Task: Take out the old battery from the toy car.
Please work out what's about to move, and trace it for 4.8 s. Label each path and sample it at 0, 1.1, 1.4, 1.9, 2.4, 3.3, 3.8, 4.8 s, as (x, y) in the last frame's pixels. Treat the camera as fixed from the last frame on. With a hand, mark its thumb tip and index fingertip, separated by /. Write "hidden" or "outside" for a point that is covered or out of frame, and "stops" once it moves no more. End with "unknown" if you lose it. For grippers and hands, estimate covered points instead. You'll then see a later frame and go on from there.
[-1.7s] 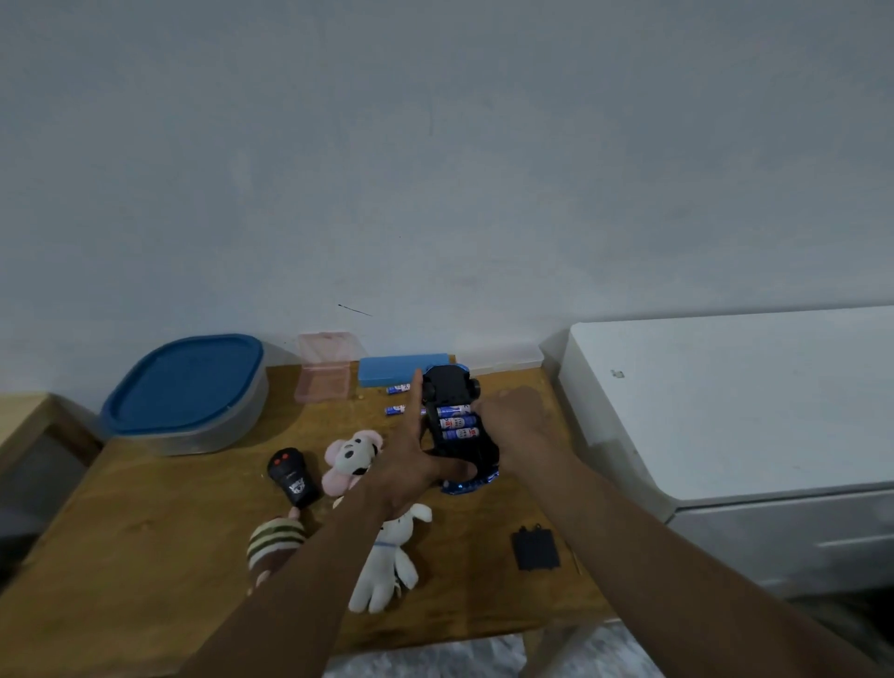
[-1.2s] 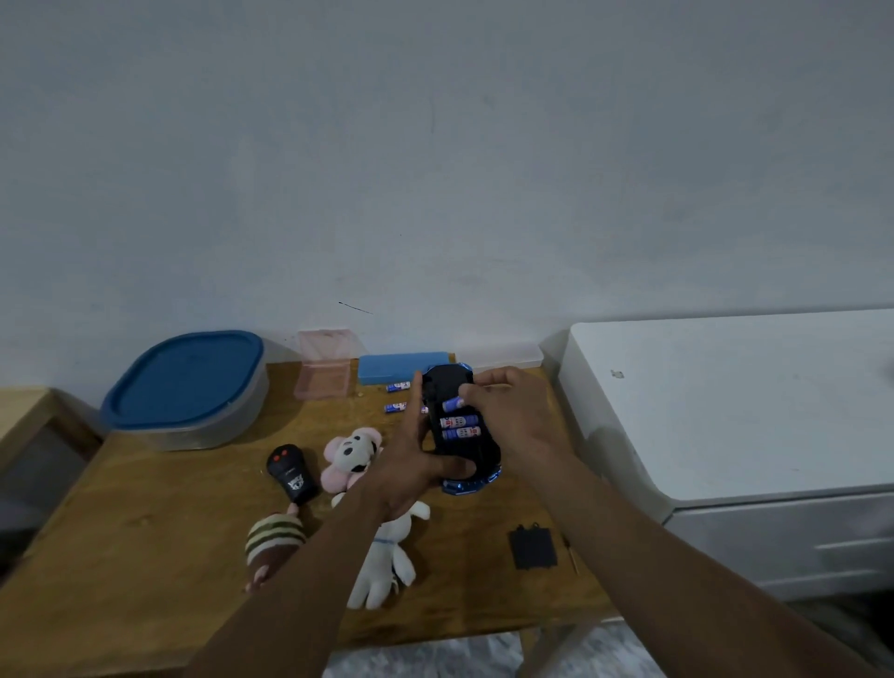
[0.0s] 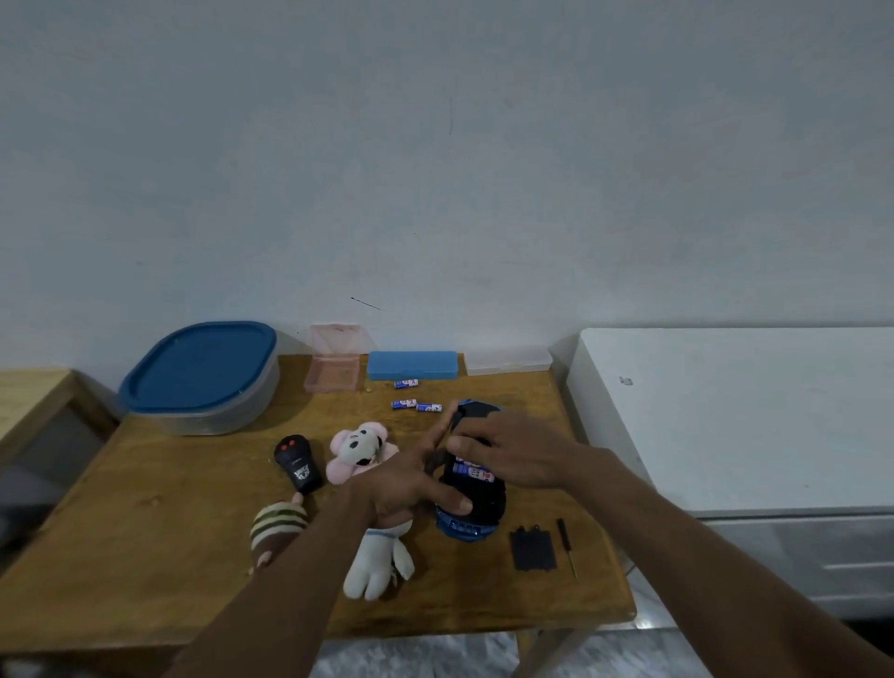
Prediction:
black and blue toy car: (472, 472) (476, 476) (474, 472) (467, 442) (459, 422) (460, 427) (455, 440) (471, 503)
old blue and white battery: hidden hidden (529, 440) hidden hidden (514, 435) (528, 449) (556, 495)
old blue and white battery: (463, 450) (482, 441) (511, 431) hidden hidden hidden (519, 454) (552, 499)
old blue and white battery: (474, 472) (474, 472) (474, 472) (474, 472) (445, 424) (447, 399) (478, 421) (517, 450)
left hand: (467, 511)/(473, 406) (469, 516)/(483, 412) (466, 516)/(480, 408) (469, 485)/(440, 385) (470, 466)/(418, 370) (465, 466)/(420, 370) (454, 482)/(425, 383) (473, 536)/(454, 451)
right hand: (447, 437)/(445, 446) (472, 446)/(483, 439) (501, 408)/(497, 423) (494, 434)/(484, 442) (482, 420)/(480, 426) (488, 393)/(481, 400) (505, 398)/(501, 418) (527, 447)/(527, 460)

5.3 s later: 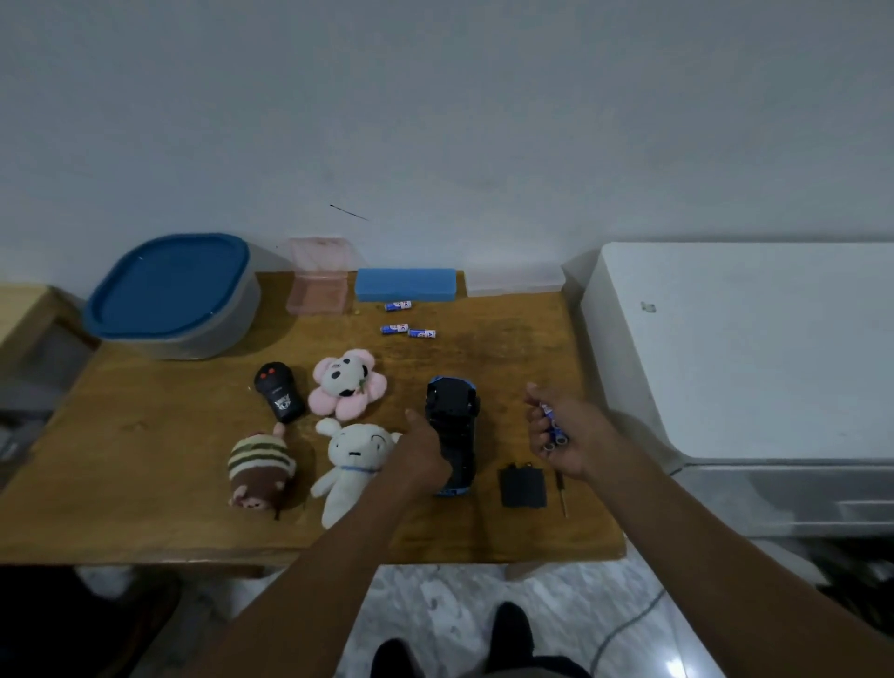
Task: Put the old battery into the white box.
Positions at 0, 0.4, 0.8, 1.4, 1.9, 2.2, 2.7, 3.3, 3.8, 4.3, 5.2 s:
black and blue toy car: (453, 433) (431, 448) stops
old blue and white battery: (557, 433) (585, 413) hidden hidden hidden hidden hidden (535, 288) (511, 285) hidden hidden
old blue and white battery: (552, 438) (576, 418) hidden hidden hidden hidden hidden (530, 290) (517, 280) hidden hidden
old blue and white battery: (549, 419) (601, 394) (583, 310) (569, 243) (568, 248) (569, 247) (571, 244) (537, 229) (529, 227) hidden hidden
left hand: (443, 464)/(407, 402) (458, 381)/(459, 384) (500, 310)/(483, 283) (525, 289)/(522, 261) (507, 282)/(513, 262) (475, 285)/(490, 270) (515, 271)/(507, 270) (512, 246)/(504, 251) (507, 255)/(507, 262) (509, 276)/(516, 266) (506, 290)/(516, 273)
right hand: (523, 388)/(523, 400) (548, 375)/(548, 385) (566, 315)/(569, 330) (549, 285)/(553, 281) (546, 290)/(554, 290) (549, 288)/(553, 291) (550, 286)/(556, 286) (533, 270)/(535, 272) (534, 275)/(532, 274) (559, 266)/(560, 269) (554, 278)/(556, 281)

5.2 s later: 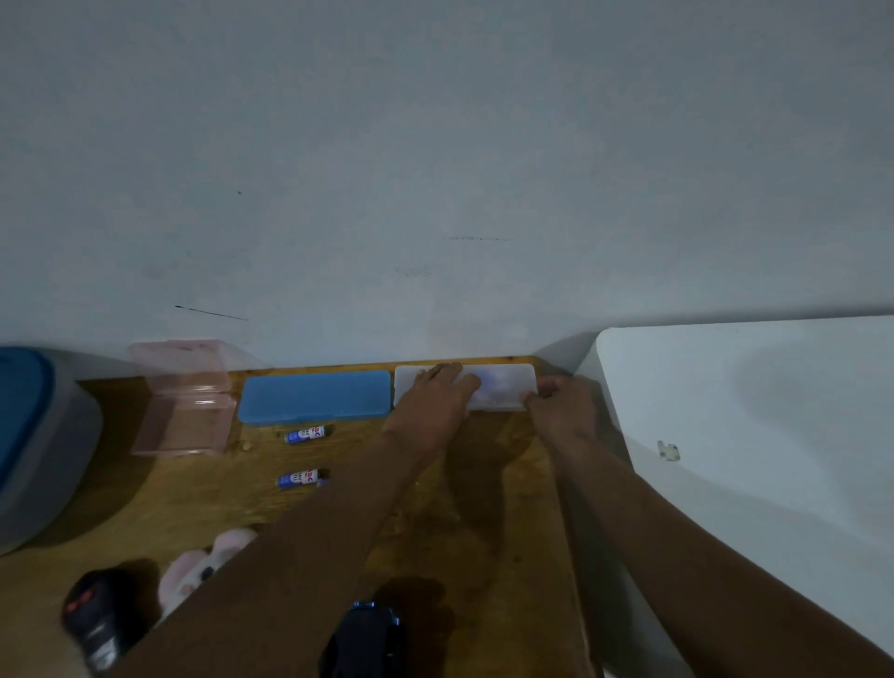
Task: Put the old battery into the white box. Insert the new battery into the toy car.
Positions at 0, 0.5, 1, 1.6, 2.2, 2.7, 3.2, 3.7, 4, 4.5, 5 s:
black and blue toy car: (366, 643) (366, 643) (366, 643) (393, 607) (309, 516) (311, 510) (313, 504) (305, 515) (284, 504) (271, 506) (259, 504)
new blue and white battery: (339, 485) (339, 485) (339, 485) (339, 485) hidden hidden (348, 480) (324, 494) (275, 524) (230, 511) (217, 508)
left hand: (464, 404)/(477, 373) (426, 472)/(421, 431) outside outside/(329, 612) (227, 611)/(222, 491) unknown
right hand: (531, 390)/(534, 386) (512, 476)/(510, 466) outside/(424, 646) outside/(393, 636) (285, 530)/(275, 517) unknown

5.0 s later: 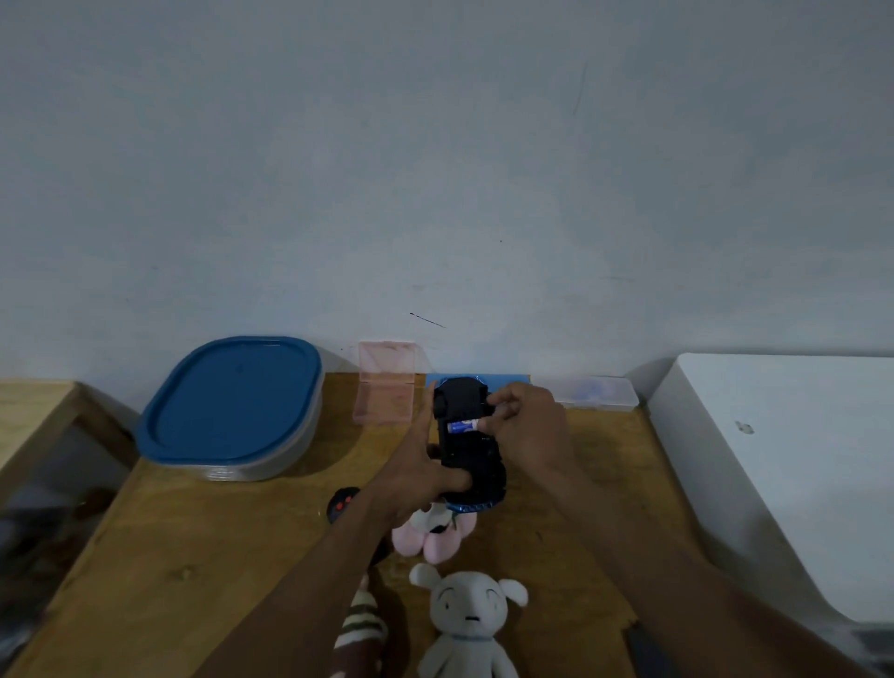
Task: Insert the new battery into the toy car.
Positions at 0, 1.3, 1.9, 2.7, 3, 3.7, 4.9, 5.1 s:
black and blue toy car: (468, 443) (437, 414) (432, 417) (443, 425) (445, 426) (450, 424) (425, 420) (418, 416)
new blue and white battery: (465, 426) (433, 408) stops
new blue and white battery: (475, 442) (475, 442) (476, 444) (463, 416) (455, 414) hidden (431, 417) (431, 417)
left hand: (469, 480)/(458, 386) (444, 461)/(435, 389) (439, 459)/(418, 388) (455, 468)/(427, 384) (457, 467)/(425, 377) (462, 462)/(434, 370) (435, 462)/(422, 391) (430, 457)/(411, 390)
right hand: (480, 419)/(489, 403) (498, 410)/(490, 407) (486, 447)/(477, 438) (470, 403)/(482, 402) (461, 401)/(464, 399) (442, 414)/(432, 409) (480, 392)/(469, 388) (484, 408)/(479, 403)

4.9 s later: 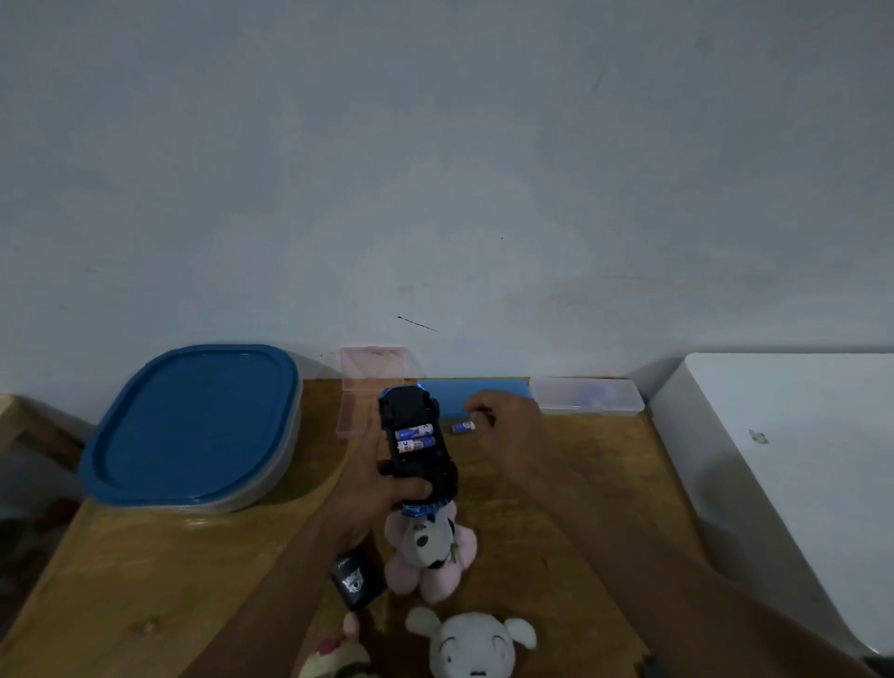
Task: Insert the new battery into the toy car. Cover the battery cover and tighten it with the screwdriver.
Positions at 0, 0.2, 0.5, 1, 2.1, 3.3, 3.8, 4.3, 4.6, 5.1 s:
black and blue toy car: (418, 449) (409, 441) (419, 434) (421, 431) (434, 452) (452, 466) (468, 484) (556, 523) (623, 596) outside
new blue and white battery: (464, 426) (464, 426) (467, 424) (474, 420) (437, 463) (449, 479) outside stops
left hand: (429, 495)/(413, 411) (423, 486)/(400, 407) (429, 477)/(406, 405) (431, 477)/(413, 401) (453, 506)/(413, 404) (466, 511)/(432, 401) (470, 536)/(452, 423) (553, 589)/(521, 450) (625, 667)/(583, 511) outside/(577, 607)
right hand: (479, 412)/(465, 405) (483, 425)/(476, 418) (465, 439)/(453, 420) (471, 420)/(471, 419) (452, 448)/(452, 436) (434, 457)/(463, 464) (486, 468)/(501, 467) (574, 508)/(604, 512) (634, 573)/(656, 580) outside/(690, 661)

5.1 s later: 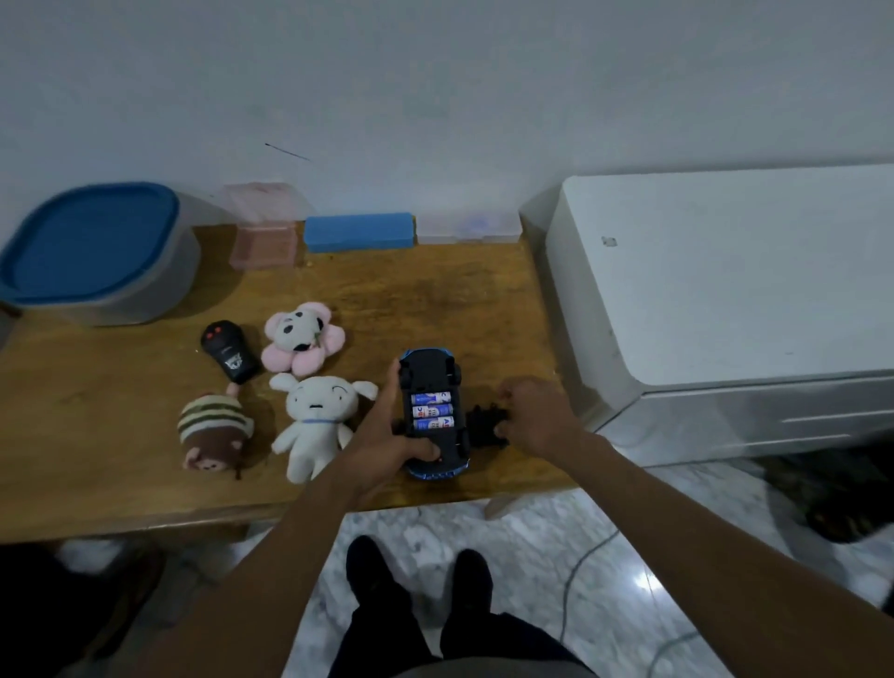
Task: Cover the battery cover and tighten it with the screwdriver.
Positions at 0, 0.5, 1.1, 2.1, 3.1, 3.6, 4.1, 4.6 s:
black and blue toy car: (433, 412) (436, 419) (430, 408) (415, 374) (428, 378) (426, 378) (426, 373) (443, 379)
black battery cover: (486, 426) (487, 425) (496, 366) (423, 367) (434, 372) (430, 374) (430, 369) (446, 375)
left hand: (432, 455)/(402, 362) (436, 462)/(407, 368) (426, 452)/(403, 357) (412, 417)/(403, 314) (425, 426)/(404, 316) (427, 414)/(399, 314) (425, 386)/(414, 311) (431, 384)/(427, 323)
right hand: (498, 430)/(501, 403) (492, 440)/(500, 408) (517, 365)/(520, 359) (442, 354)/(441, 348) (453, 359)/(451, 356) (444, 358)/(441, 355) (439, 355)/(445, 346) (454, 365)/(478, 345)

